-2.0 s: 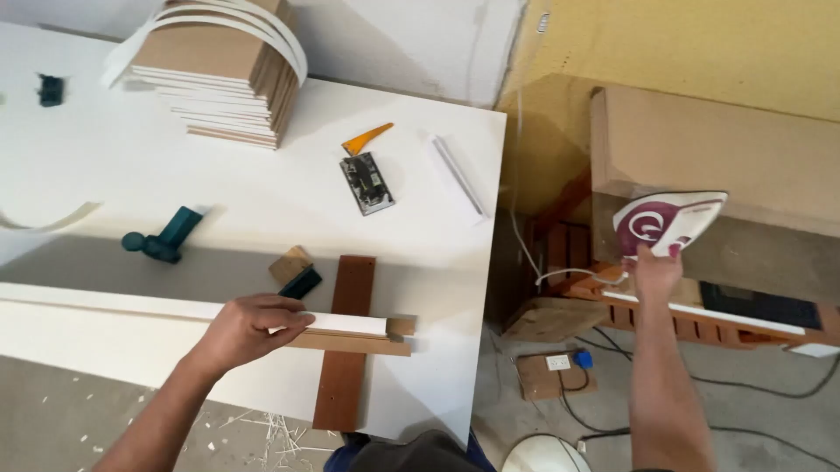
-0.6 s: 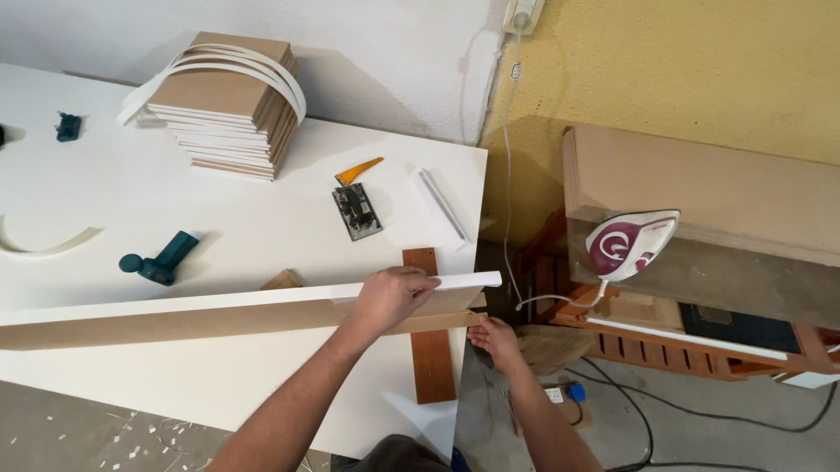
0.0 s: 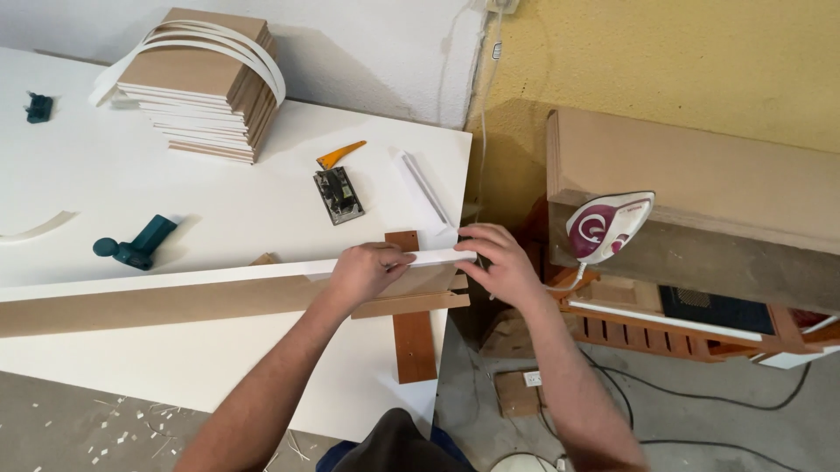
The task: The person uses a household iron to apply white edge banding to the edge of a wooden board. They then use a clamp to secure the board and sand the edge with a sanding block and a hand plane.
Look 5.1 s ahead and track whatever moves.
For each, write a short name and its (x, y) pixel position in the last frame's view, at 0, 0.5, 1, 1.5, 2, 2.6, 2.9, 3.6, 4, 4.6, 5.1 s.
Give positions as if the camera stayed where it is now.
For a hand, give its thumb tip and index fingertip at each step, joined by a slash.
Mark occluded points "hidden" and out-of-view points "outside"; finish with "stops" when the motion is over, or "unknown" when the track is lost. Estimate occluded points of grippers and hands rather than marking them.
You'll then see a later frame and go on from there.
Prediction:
white and purple iron: (606, 227) (606, 227) (606, 227) (606, 227) (607, 227) (542, 249) (500, 255) (452, 250) (489, 248) (399, 256) (351, 260)
long wooden board: (210, 299) (130, 306) (173, 306) (187, 296) (230, 292) (211, 294) (202, 296) (187, 293) (190, 294) (152, 297) (140, 299)
long white edge banding strip: (210, 277) (126, 282) (173, 278) (187, 273) (231, 273) (210, 276) (199, 276) (184, 274) (187, 276) (148, 280) (137, 282)
white paper sheet: (407, 261) (380, 258) (386, 260) (417, 255) (408, 260) (409, 259) (417, 259) (403, 266) (391, 268) (358, 268) (375, 274)
left hand: (403, 269)/(411, 263) (346, 270)/(358, 261) (320, 275)/(335, 268) (401, 265)/(412, 258) (397, 268)/(406, 262) (399, 268)/(407, 260) (402, 268)/(409, 262) (383, 269)/(383, 264) (337, 273)/(341, 270) (312, 279)/(312, 276) (299, 279)/(300, 277)
right hand: (458, 261)/(455, 246) (452, 258)/(448, 252) (456, 261)/(451, 252) (453, 258)/(448, 251) (579, 256)/(607, 256) (537, 233)/(562, 239) (485, 243)/(519, 246) (440, 240)/(471, 234) (476, 233)/(505, 230) (385, 244)/(416, 236) (333, 252)/(373, 237)

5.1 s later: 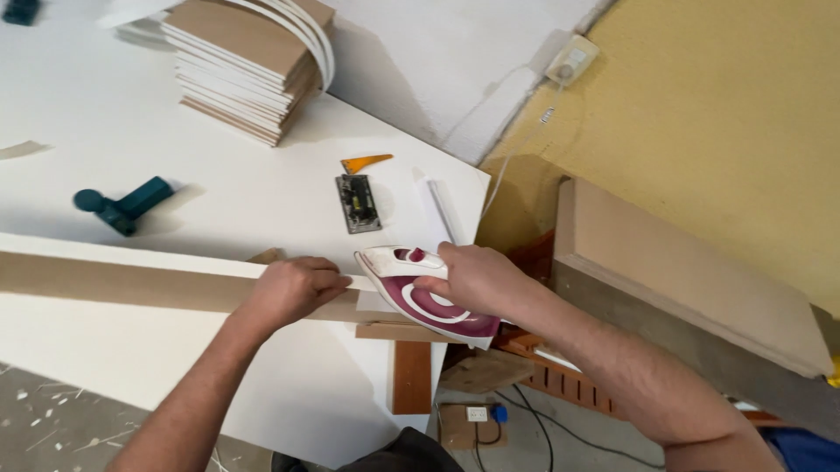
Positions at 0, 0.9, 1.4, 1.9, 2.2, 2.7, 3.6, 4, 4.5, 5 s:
white and purple iron: (424, 291) (549, 308) (453, 303) (462, 304) (527, 306) (489, 301) (515, 305) (452, 305) (436, 304) (417, 304)
long wooden board: (164, 279) (208, 289) (158, 281) (171, 287) (176, 288) (166, 288) (175, 288) (158, 285) stops
long white edge banding strip: (164, 260) (209, 269) (156, 259) (172, 267) (175, 264) (170, 265) (179, 263) (161, 260) stops
white paper sheet: (381, 296) (381, 296) (381, 296) (381, 296) (381, 296) (381, 296) (381, 296) (381, 296) (381, 296) (412, 301)
left hand: (340, 292)/(342, 290) (338, 291)/(339, 290) (337, 291)/(336, 288) (336, 291)/(351, 286) (336, 292)/(352, 292) (338, 293)/(352, 294) (341, 293)/(349, 291) (343, 289)/(346, 291) (341, 311)/(339, 302) (333, 302)/(331, 302)
right hand: (418, 283)/(448, 272) (538, 296)/(557, 294) (443, 287)/(464, 279) (455, 294)/(478, 282) (517, 304)/(532, 284) (488, 304)/(484, 275) (518, 324)/(519, 293) (460, 321)/(462, 284) (449, 318)/(447, 283) (433, 314)/(430, 277)

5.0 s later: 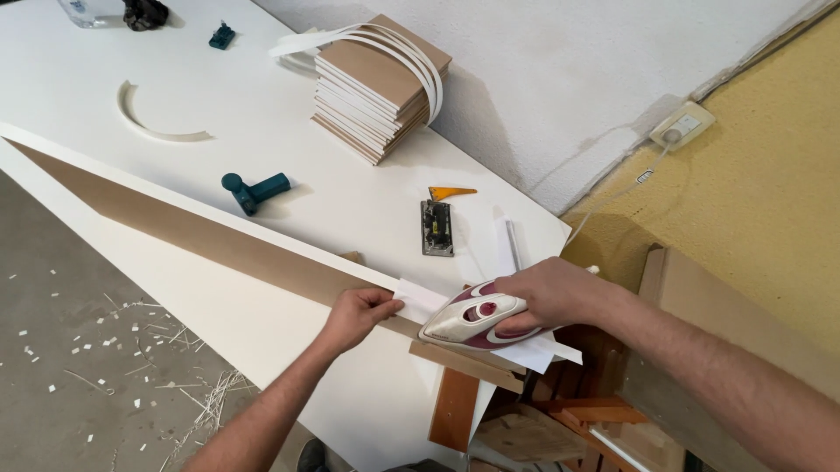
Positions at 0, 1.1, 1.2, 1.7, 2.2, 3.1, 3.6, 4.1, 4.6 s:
white and purple iron: (482, 319) (395, 294) (383, 292) (360, 287) (444, 320) (332, 281) (418, 302) (421, 304) (341, 278)
long wooden board: (262, 258) (253, 262) (250, 262) (243, 262) (261, 267) (256, 264) (259, 263) (274, 269) (274, 269)
long white edge banding strip: (269, 235) (258, 239) (255, 239) (253, 241) (269, 249) (264, 247) (266, 245) (283, 251) (283, 251)
white paper sheet: (472, 324) (384, 304) (384, 304) (384, 304) (384, 304) (384, 304) (384, 304) (391, 298) (312, 274)
left hand: (400, 307)/(398, 307) (294, 264)/(300, 258) (294, 264)/(300, 258) (294, 266)/(296, 262) (291, 267)/(295, 261) (300, 266)/(298, 268) (296, 266)/(298, 264) (342, 291)/(337, 299) (265, 258)/(265, 265)
right hand: (493, 338)/(497, 302) (409, 306)/(418, 274) (398, 298)/(401, 268) (372, 294)/(368, 262) (459, 333)/(462, 301) (343, 289)/(348, 266) (427, 323)/(438, 293) (428, 326)/(445, 296) (357, 284)/(358, 259)

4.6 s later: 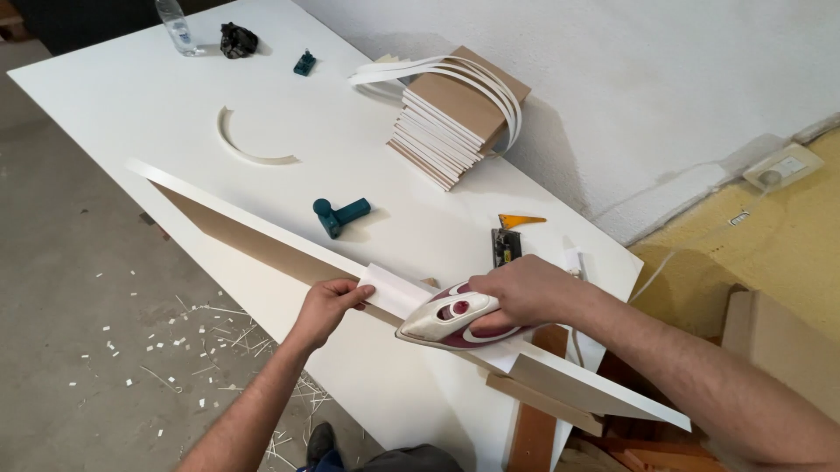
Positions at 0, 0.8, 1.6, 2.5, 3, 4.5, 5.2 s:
white and purple iron: (457, 319) (396, 291) (371, 280) (380, 290) (367, 280) (306, 257) (322, 265)
long wooden board: (370, 299) (357, 293) (346, 284) (371, 297) (368, 289) (364, 298) (357, 291)
long white edge banding strip: (377, 278) (365, 275) (352, 272) (377, 287) (373, 280) (373, 290) (363, 282)
white paper sheet: (437, 316) (390, 295) (390, 295) (364, 273) (315, 249) stops
left hand: (370, 290)/(368, 295) (295, 251)/(303, 246) (294, 253)/(298, 250) (292, 253)/(297, 250) (261, 241)/(283, 210) (273, 244)/(280, 240) (265, 244)/(271, 240)
right hand: (474, 327)/(471, 300) (411, 300)/(420, 273) (385, 291)/(385, 263) (398, 299)/(401, 270) (380, 294)/(390, 264) (322, 261)/(324, 235) (338, 274)/(343, 246)

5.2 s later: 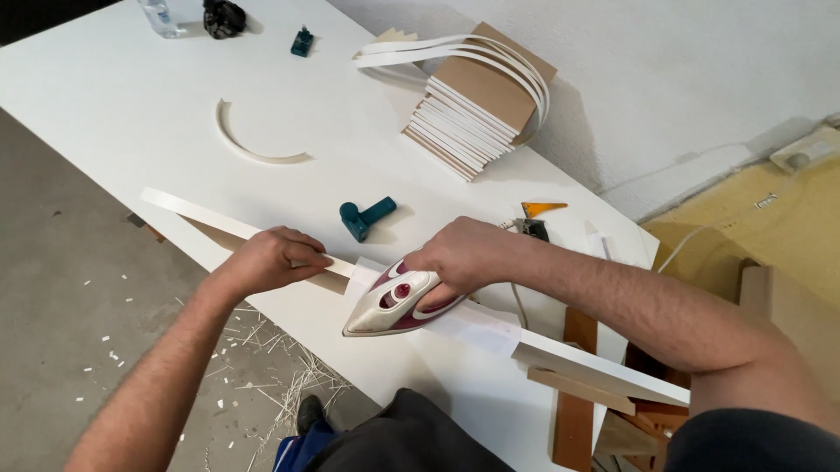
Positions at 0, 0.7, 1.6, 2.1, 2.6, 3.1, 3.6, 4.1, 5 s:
white and purple iron: (403, 300) (436, 310) (329, 256) (331, 259) (388, 288) (358, 280) (335, 268) (301, 252) (314, 263)
long wooden board: (400, 299) (404, 303) (404, 303) (399, 306) (403, 312) (403, 311) (414, 309) (406, 310) (405, 311)
long white edge banding strip: (404, 288) (410, 286) (410, 286) (406, 292) (409, 295) (410, 294) (421, 292) (413, 292) (414, 300)
white paper sheet: (437, 312) (474, 334) (321, 292) (306, 279) (334, 273) (315, 261) (255, 244) stops
left hand: (322, 271)/(328, 267) (380, 305)/(377, 304) (275, 256)/(276, 259) (264, 247)/(276, 245) (259, 244)/(272, 242) (265, 247)/(272, 243) (223, 231)/(227, 226) (219, 227)/(221, 222) (211, 230)/(216, 222)
right hand: (424, 310)/(420, 277) (457, 319)/(448, 287) (335, 265)/(334, 234) (338, 271)/(342, 240) (405, 295)/(406, 267) (374, 285)/(375, 255) (345, 277)/(351, 250) (314, 257)/(321, 235) (330, 271)/(329, 241)

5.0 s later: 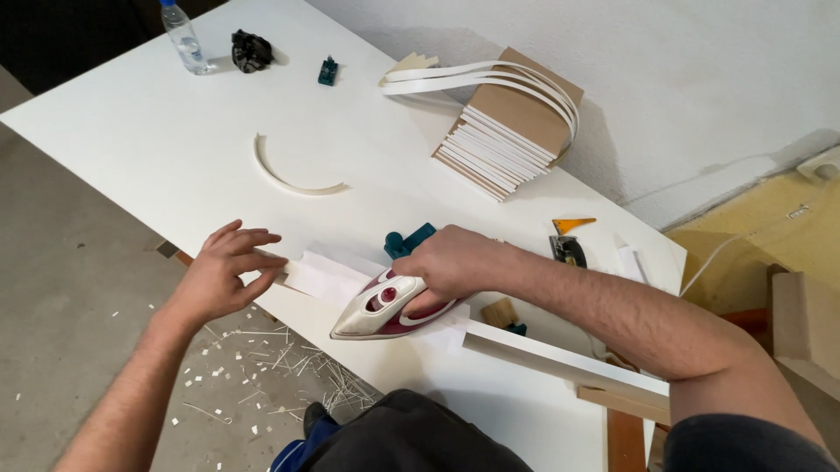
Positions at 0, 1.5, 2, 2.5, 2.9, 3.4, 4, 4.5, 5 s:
white and purple iron: (392, 305) hidden (515, 181) (418, 308) (372, 299) (350, 291) (336, 282) (345, 280) (305, 268)
long wooden board: (453, 334) (470, 327) (463, 345) (452, 341) (438, 337) (422, 334) (413, 330) (413, 328) (390, 325)
long white edge banding strip: (459, 323) (471, 324) (471, 324) (461, 322) (445, 317) (429, 313) (419, 309) (419, 307) (395, 306)
white paper sheet: (371, 296) (374, 288) (392, 305) (378, 299) (384, 305) (360, 292) stops
left hand: (282, 275)/(286, 266) (271, 277)/(282, 270) (317, 279)/(322, 274) (317, 283)/(320, 276) (315, 282)/(317, 276) (280, 273)/(282, 265) (263, 264)/(263, 256) (259, 264)/(260, 257) (248, 262)/(249, 254)

